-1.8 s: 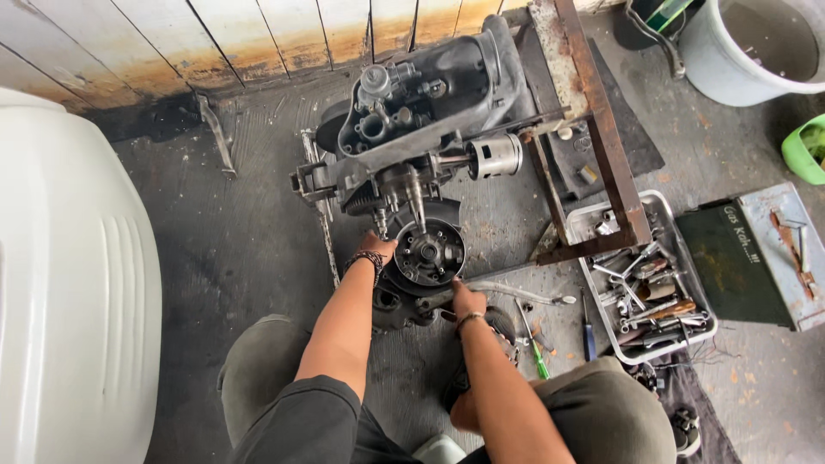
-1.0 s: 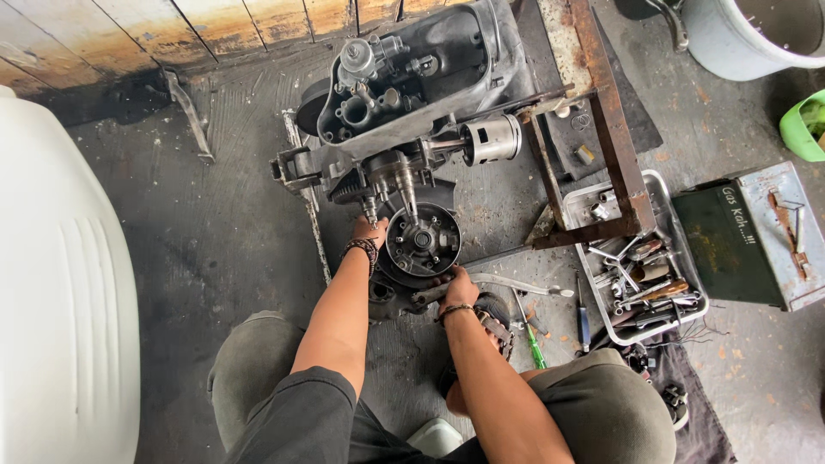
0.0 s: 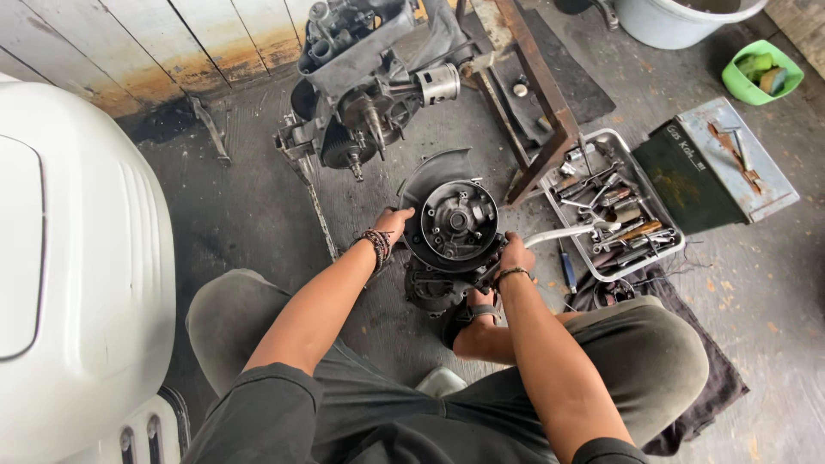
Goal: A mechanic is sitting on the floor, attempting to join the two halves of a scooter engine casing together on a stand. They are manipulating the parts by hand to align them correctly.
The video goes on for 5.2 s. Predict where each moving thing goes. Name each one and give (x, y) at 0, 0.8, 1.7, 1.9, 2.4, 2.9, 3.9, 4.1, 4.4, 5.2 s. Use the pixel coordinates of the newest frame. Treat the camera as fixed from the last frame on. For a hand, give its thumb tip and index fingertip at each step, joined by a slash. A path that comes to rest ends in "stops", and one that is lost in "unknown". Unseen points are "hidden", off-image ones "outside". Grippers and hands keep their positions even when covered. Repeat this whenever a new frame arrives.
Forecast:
gray engine casing half with kick-start lever: (451, 229) (453, 230) (389, 145) (370, 150) (361, 145) (372, 149) (372, 154) (370, 156) (371, 156) (376, 148)
left hand: (417, 215)/(400, 222) (375, 223)/(383, 226) (281, 156)/(298, 154) (255, 159)/(285, 145) (254, 140)/(284, 131) (279, 147)/(301, 146) (287, 147)/(303, 154) (288, 143)/(303, 149) (285, 146)/(299, 150) (288, 141)/(301, 143)
right hand: (506, 237)/(509, 252) (532, 233)/(519, 249) (504, 148)/(495, 162) (488, 147)/(479, 182) (475, 145)/(467, 180) (480, 153)/(474, 184) (470, 160)/(465, 180) stops

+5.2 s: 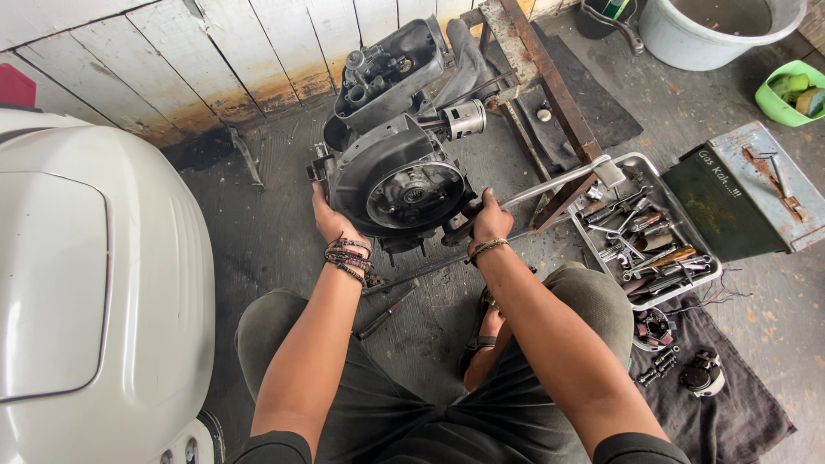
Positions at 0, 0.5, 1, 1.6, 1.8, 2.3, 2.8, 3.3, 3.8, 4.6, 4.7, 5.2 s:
right hand: (489, 195)/(485, 209) (486, 183)/(482, 198) (487, 180)/(483, 193) (487, 176)/(486, 189) (489, 175)/(489, 187) (487, 171)/(488, 183) (486, 169)/(483, 179) (489, 166)/(484, 178) (488, 164)/(487, 178) (486, 170)/(479, 185) stops

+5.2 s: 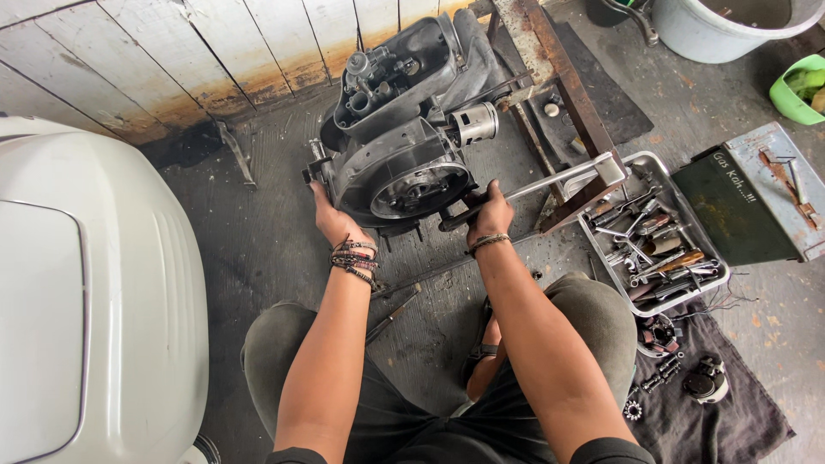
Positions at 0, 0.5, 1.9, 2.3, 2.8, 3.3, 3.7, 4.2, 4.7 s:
left hand: (314, 179)/(323, 179) (315, 173)/(323, 176) (318, 172)/(330, 167) (316, 171)/(328, 167) (317, 163)/(327, 163) (319, 167)/(331, 165) (309, 170)/(324, 167) stops

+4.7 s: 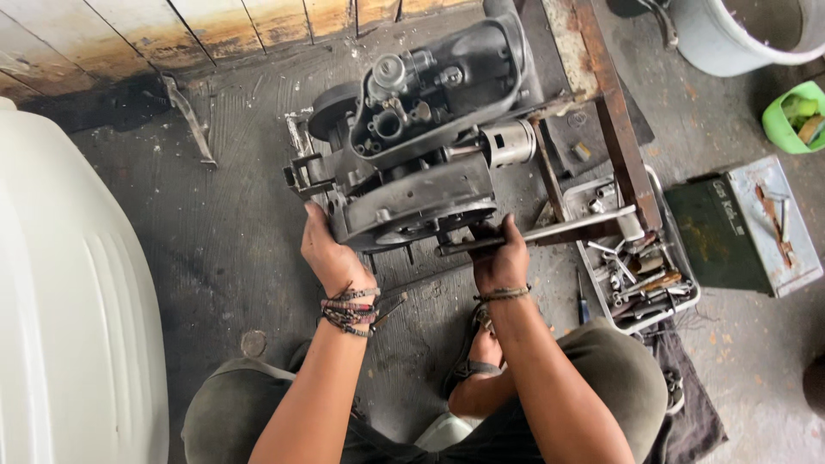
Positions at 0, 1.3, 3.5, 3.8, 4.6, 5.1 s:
gray engine casing half with kick-start lever: (416, 206) (433, 230) (432, 229) (425, 224) (422, 205) (416, 208)
left hand: (315, 206)/(327, 193) (314, 212)/(352, 218) (317, 217)/(352, 219) (321, 226)/(347, 231) (321, 216)/(341, 213) (318, 224)/(331, 212)
right hand: (511, 221)/(499, 234) (516, 220)/(499, 218) (519, 218)/(514, 212) (522, 214)/(509, 205) (520, 212)/(514, 233) (514, 211)/(506, 232)

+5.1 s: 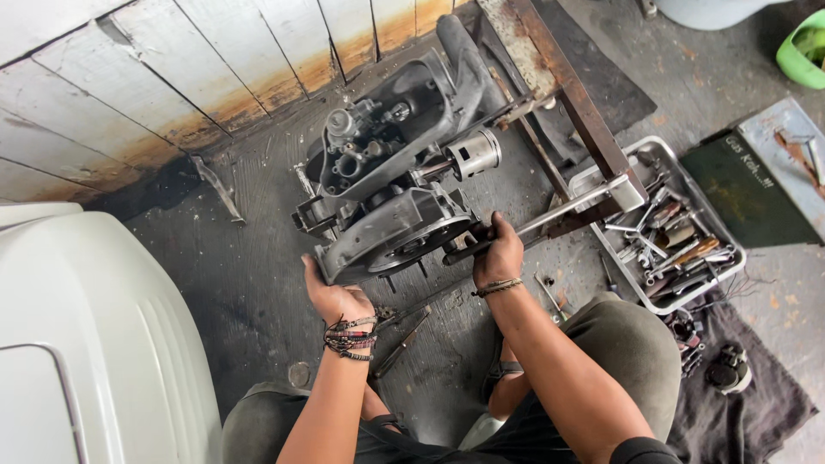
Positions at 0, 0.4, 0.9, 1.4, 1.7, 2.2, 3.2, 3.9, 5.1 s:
gray engine casing half with kick-start lever: (400, 235) (402, 246) (416, 259) (417, 251) (415, 253) (409, 254) (414, 255) (428, 253) (407, 268)
left hand: (311, 267)/(323, 254) (312, 270)/(323, 258) (320, 287)/(331, 280) (326, 283)/(336, 279) (324, 283)/(334, 281) (317, 285)/(328, 282) (322, 288)/(333, 283) (350, 284)/(355, 265) (329, 302)/(323, 282)
right hand: (497, 218)/(492, 239) (499, 226)/(496, 245) (511, 237)/(508, 253) (516, 222)/(514, 239) (514, 222)/(514, 238) (511, 224)/(512, 240) (516, 230)/(514, 247) (518, 229)/(515, 240) (497, 241)/(492, 255)

